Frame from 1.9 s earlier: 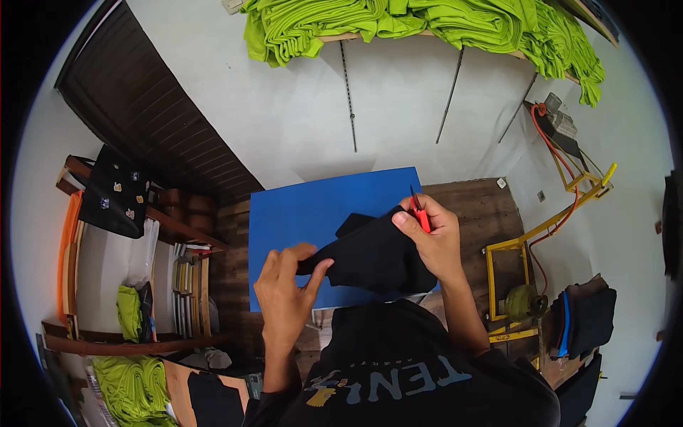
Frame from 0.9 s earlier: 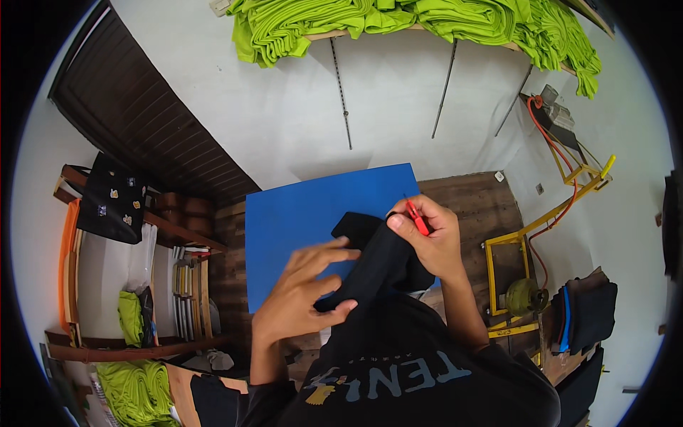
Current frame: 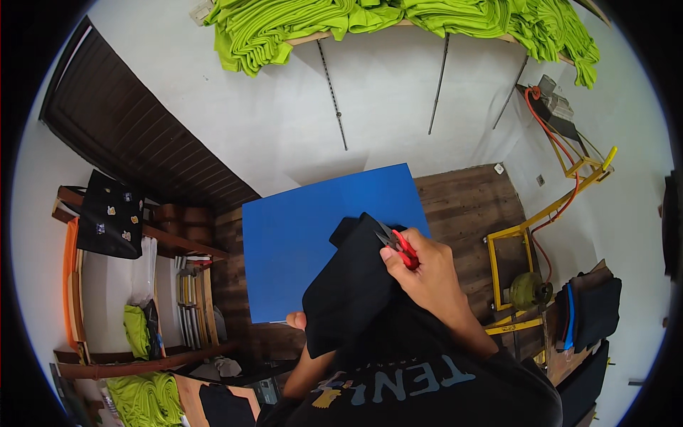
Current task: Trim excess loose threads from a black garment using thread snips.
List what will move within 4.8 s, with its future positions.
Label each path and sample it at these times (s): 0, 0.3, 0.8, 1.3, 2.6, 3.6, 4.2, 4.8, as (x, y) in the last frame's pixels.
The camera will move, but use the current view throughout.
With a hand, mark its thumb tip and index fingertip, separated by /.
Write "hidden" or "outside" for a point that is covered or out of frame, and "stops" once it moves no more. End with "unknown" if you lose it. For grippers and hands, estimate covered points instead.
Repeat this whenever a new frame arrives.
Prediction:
black garment: (352, 283) (355, 284) (361, 282) (368, 280) (361, 274) (367, 268) (372, 257) (340, 265)
red thread snips: (399, 244) (401, 244) (398, 250) (420, 211) (404, 249) (422, 209) (427, 192) (381, 239)
left hand: (298, 322)/(333, 265) (300, 309)/(335, 246) unknown
right hand: (385, 254)/(401, 249) (387, 252)/(404, 251) (383, 258)/(402, 259) (394, 221)/(396, 230) (389, 253)/(408, 243) (399, 214)/(400, 215) (403, 194)/(407, 204) (371, 245)/(382, 233)

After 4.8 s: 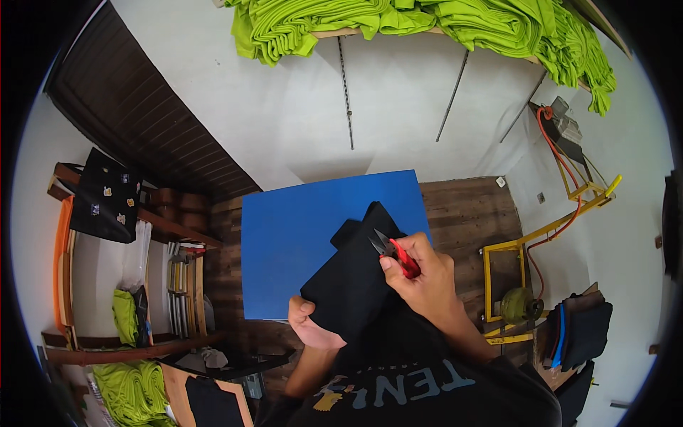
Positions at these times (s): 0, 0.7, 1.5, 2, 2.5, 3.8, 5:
black garment: (352, 278) (346, 271) (306, 246) (290, 245) (309, 235) (332, 218) (271, 287)
red thread snips: (397, 254) (384, 254) (336, 244) (313, 252) (295, 265) (449, 163) (309, 253)
left hand: (300, 303)/(334, 260) (298, 291)/(336, 250) (254, 245)/(298, 219) (237, 249)/(264, 226) (241, 246)/(304, 231) (281, 161)/(276, 169) (297, 238)/(303, 236)
right hand: (386, 259)/(398, 248) (371, 262)/(393, 247) (326, 247)/(341, 230) (303, 259)/(319, 243) (289, 273)/(299, 255) (400, 161)/(434, 170) (296, 261)/(311, 231)

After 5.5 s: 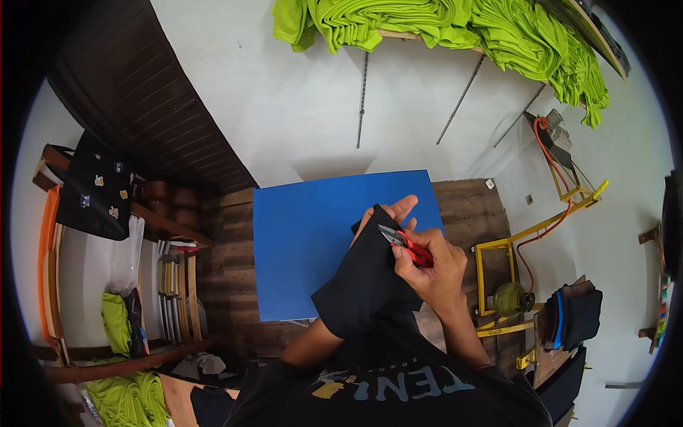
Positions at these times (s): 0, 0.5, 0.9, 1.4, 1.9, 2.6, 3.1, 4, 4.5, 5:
black garment: (361, 278) (363, 273) (361, 269) (364, 263) (364, 241) (366, 237) (364, 234) (365, 273) (368, 270) (361, 261)
red thread snips: (404, 243) (398, 248) (396, 252) (389, 256) (379, 262) (365, 273) (362, 283) (401, 243) (402, 255) (389, 257)
left hand: (387, 219)/(394, 219) (390, 201)/(397, 194) (379, 184)/(381, 182) (366, 177)/(360, 177) (359, 167)/(353, 163) (351, 161)/(346, 159) (356, 163)/(353, 163) (391, 204)/(398, 204) (386, 187)/(393, 186) (363, 170)/(363, 171)
right hand: (396, 248)/(413, 237) (388, 251)/(404, 243) (387, 256)/(401, 244) (380, 259)/(399, 251) (371, 266)/(387, 256) (360, 277)/(373, 265) (353, 289)/(365, 270) (389, 245)/(406, 239) (391, 261)/(408, 250) (376, 262)/(395, 251)

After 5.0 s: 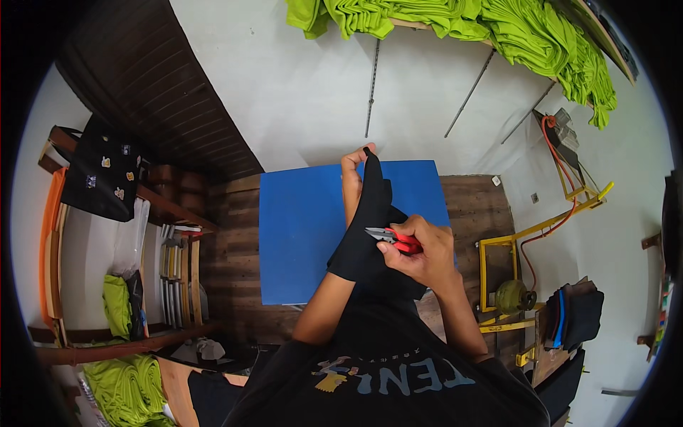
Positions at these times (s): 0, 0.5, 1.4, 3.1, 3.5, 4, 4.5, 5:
black garment: (366, 243) (364, 218) (349, 226) (361, 222) (360, 221) (361, 213) (365, 247) (370, 250)
red thread snips: (394, 238) (374, 246) (384, 235) (386, 237) (371, 247) (357, 257) (407, 197) (405, 213)
left hand: (371, 152)/(371, 154) (359, 146)/(357, 148) (370, 163)/(369, 149) (365, 150)/(368, 152) (355, 145)/(358, 148) (351, 138)/(354, 141) (377, 182)/(391, 175) (353, 234)/(364, 218)
right hand: (381, 243)/(401, 232) (365, 251)/(382, 241) (368, 245)/(384, 228) (373, 244)/(395, 234) (362, 252)/(381, 242) (350, 263)/(369, 251) (382, 202)/(385, 195) (379, 218)/(387, 220)

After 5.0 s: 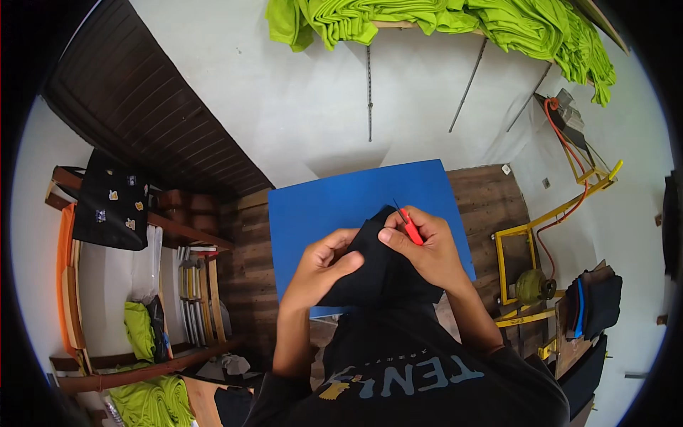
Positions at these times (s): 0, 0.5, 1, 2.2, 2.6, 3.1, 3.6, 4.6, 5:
black garment: (376, 267) (372, 270) (375, 274) (404, 279) (407, 218) (446, 131) (434, 160) (371, 235) (371, 265)
red thread snips: (409, 225) (389, 246) (392, 245) (425, 225) (494, 147) (632, 113) hidden (525, 176) (407, 237)
left hand: (357, 253)/(368, 234) (353, 242)/(366, 237) (362, 247)/(370, 253) (399, 238)/(385, 232) (382, 204)/(365, 205) (401, 132)/(359, 97) (302, 121)/(279, 121) (309, 255)/(313, 250) (380, 241)/(375, 235)
right hand: (382, 234)/(391, 234) (377, 255)/(394, 239) (377, 253)/(397, 243) (401, 231)/(405, 223) (465, 137)/(461, 132) (623, 77)/(617, 68) unknown

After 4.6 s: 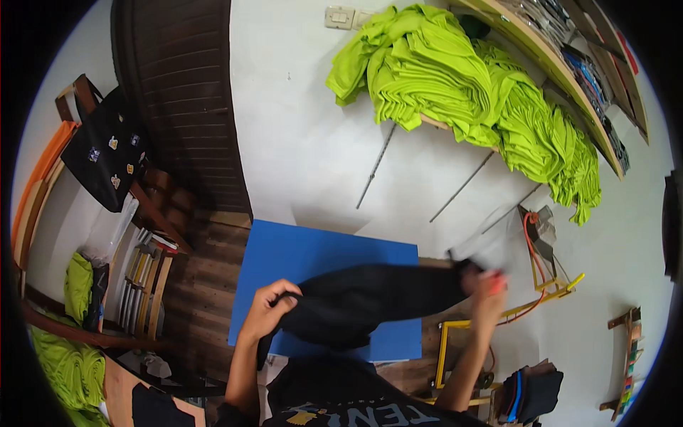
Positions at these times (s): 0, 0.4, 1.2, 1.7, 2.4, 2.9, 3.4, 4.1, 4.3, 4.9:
black garment: (357, 301) (346, 326) (359, 318) (371, 318) (353, 328) (372, 324) (393, 321) (358, 344) (355, 352) (351, 355)
red thread snips: (495, 282) (385, 310) (414, 300) (423, 309) (376, 310) (412, 300) (429, 275) (372, 337) (364, 338) (360, 336)
left hand: (295, 301)/(300, 297) (361, 308)/(357, 302) (337, 309)/(342, 308) (332, 296)/(329, 288) (347, 299)/(345, 305) (359, 342)/(347, 328) (379, 378)/(371, 374) (335, 321)/(341, 328) (339, 325)/(343, 331) (340, 337)/(348, 324)
right hand: (487, 283)/(483, 281) (363, 316)/(370, 308) (390, 308)/(396, 295) (403, 307)/(406, 304) (357, 317)/(369, 309) (398, 300)/(392, 307) (416, 275)/(413, 281) (362, 343)/(371, 333) (353, 345)/(367, 333) (350, 343)/(365, 332)

